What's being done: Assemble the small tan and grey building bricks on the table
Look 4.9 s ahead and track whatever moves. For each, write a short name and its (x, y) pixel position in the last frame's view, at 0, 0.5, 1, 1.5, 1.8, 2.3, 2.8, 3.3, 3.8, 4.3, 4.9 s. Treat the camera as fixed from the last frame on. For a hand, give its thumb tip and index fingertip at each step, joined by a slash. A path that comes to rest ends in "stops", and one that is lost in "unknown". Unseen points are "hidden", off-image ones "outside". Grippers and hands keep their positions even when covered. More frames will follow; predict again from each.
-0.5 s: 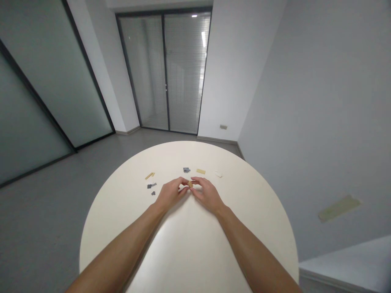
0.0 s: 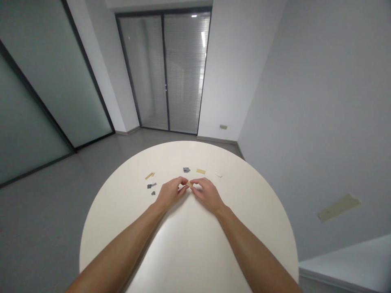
small tan building brick: (190, 185) (190, 184) (200, 178) (201, 171) stops
thin light grey building brick: (154, 184) (154, 184) (154, 184) (154, 184) (154, 184) (154, 184) (154, 184) (154, 184) (154, 184) (156, 182) (171, 181)
left hand: (186, 186)/(188, 184) (185, 186)/(187, 184) (186, 190)/(188, 187) (186, 190)/(189, 187) (186, 190)/(189, 187) (186, 190)/(189, 187) (185, 190)/(188, 187) (161, 177)/(157, 172) (150, 178)/(150, 177) (152, 184)/(155, 184) (168, 182)/(171, 184)
right hand: (192, 187)/(190, 183) (193, 186)/(191, 183) (202, 180)/(202, 177) (202, 173)/(203, 172) (203, 170)/(203, 169) (203, 170)/(203, 169) (205, 173)/(204, 171) (203, 184)/(201, 181) stops

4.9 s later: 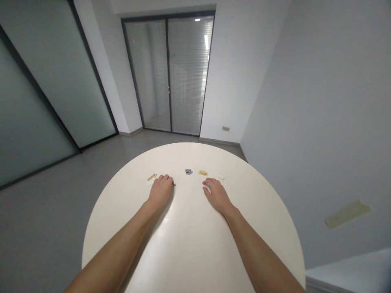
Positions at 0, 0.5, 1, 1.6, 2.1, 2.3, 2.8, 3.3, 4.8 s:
thin light grey building brick: (173, 184) (192, 192) (193, 189) stops
left hand: (171, 185)/(173, 186) (188, 193)/(191, 192) (187, 191)/(191, 190) (188, 190)/(191, 189) (188, 190)/(191, 189) (189, 190)/(191, 191) (188, 192)/(192, 190) (190, 191)/(191, 190) (190, 190)/(193, 189)
right hand: (205, 188)/(203, 184) (195, 193)/(193, 191) (194, 191)/(192, 191) (195, 191)/(193, 188) (195, 190)/(194, 189) (195, 189)/(194, 191) (196, 188)/(194, 190) (197, 189)/(194, 186) (197, 188)/(194, 187)

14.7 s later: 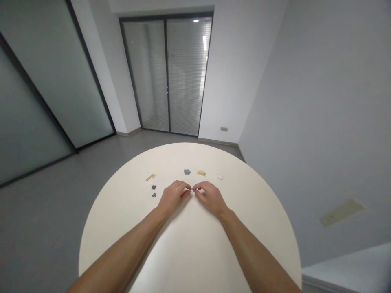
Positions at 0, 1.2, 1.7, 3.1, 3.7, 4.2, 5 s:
thin light grey building brick: (192, 189) (189, 171) (188, 170) hidden hidden hidden hidden
small dark grey building brick: (154, 195) (154, 195) (154, 195) (188, 189) (190, 190) (193, 188) (194, 188)
right hand: (196, 191)/(194, 190) (192, 172)/(190, 172) (190, 170)/(188, 171) (194, 192)/(191, 190) (191, 193)/(191, 190) (192, 191)/(191, 187) (192, 191)/(196, 190)

